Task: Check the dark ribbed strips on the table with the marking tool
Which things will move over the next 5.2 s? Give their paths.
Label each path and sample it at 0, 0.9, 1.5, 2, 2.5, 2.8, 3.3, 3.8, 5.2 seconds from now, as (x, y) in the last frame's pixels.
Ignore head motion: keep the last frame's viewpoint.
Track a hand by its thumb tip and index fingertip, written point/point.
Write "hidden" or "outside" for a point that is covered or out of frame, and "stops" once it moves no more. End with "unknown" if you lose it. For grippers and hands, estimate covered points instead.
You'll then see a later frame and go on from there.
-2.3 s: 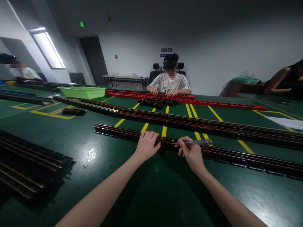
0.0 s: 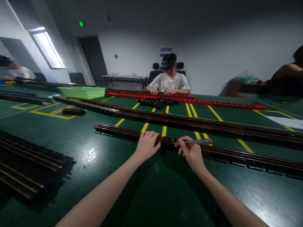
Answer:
left hand: (160, 141)/(159, 135) (160, 141)/(159, 135) (160, 141)/(160, 136) (159, 141)/(159, 135) (153, 140)/(160, 135) (150, 140)/(159, 135) (158, 142)/(161, 134) (161, 143)/(161, 135) (161, 142)/(160, 135)

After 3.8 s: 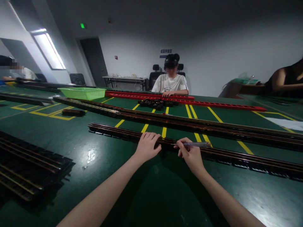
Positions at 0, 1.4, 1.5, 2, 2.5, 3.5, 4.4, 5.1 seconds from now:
long dark ribbed strip: (196, 150) (196, 150) (196, 150) (194, 150) (191, 149) (190, 148) (197, 150) (197, 150)
purple-gray marking pen: (192, 144) (196, 143) (196, 143) (193, 144) (192, 144) (193, 144) (196, 145) (206, 147)
left hand: (161, 144)/(161, 137) (161, 143)/(160, 136) (161, 143)/(160, 136) (158, 142)/(159, 136) (153, 141)/(159, 136) (160, 144)/(162, 134) (162, 143)/(160, 136) (173, 145)/(174, 137)
right hand: (177, 141)/(177, 146) (181, 139)/(180, 145) (180, 139)/(179, 145) (177, 140)/(177, 145) (177, 141)/(176, 145) (177, 140)/(177, 145) (182, 141)/(180, 146) (191, 144)/(189, 147)

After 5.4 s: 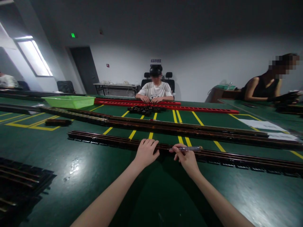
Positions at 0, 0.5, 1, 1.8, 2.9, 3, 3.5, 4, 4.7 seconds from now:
long dark ribbed strip: (177, 152) (176, 151) (176, 151) (173, 150) (169, 149) (169, 149) (169, 149) (169, 149) (166, 149)

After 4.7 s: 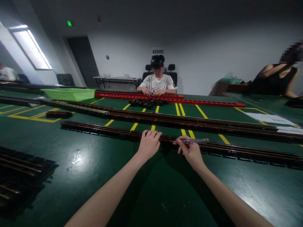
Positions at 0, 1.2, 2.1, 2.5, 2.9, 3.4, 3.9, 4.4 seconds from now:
long dark ribbed strip: (169, 141) (166, 141) (166, 141) (166, 141) (167, 141) (166, 141) (163, 140) (159, 139)

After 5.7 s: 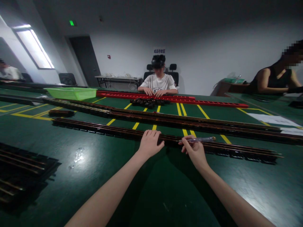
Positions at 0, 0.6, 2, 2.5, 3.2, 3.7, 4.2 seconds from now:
long dark ribbed strip: (159, 138) (159, 138) (151, 136) stops
left hand: (164, 140)/(161, 134) (164, 140)/(161, 134) (155, 139)/(162, 133) (153, 139)/(161, 133) (155, 138)/(162, 133) (164, 140)/(162, 134) (163, 139)/(161, 134)

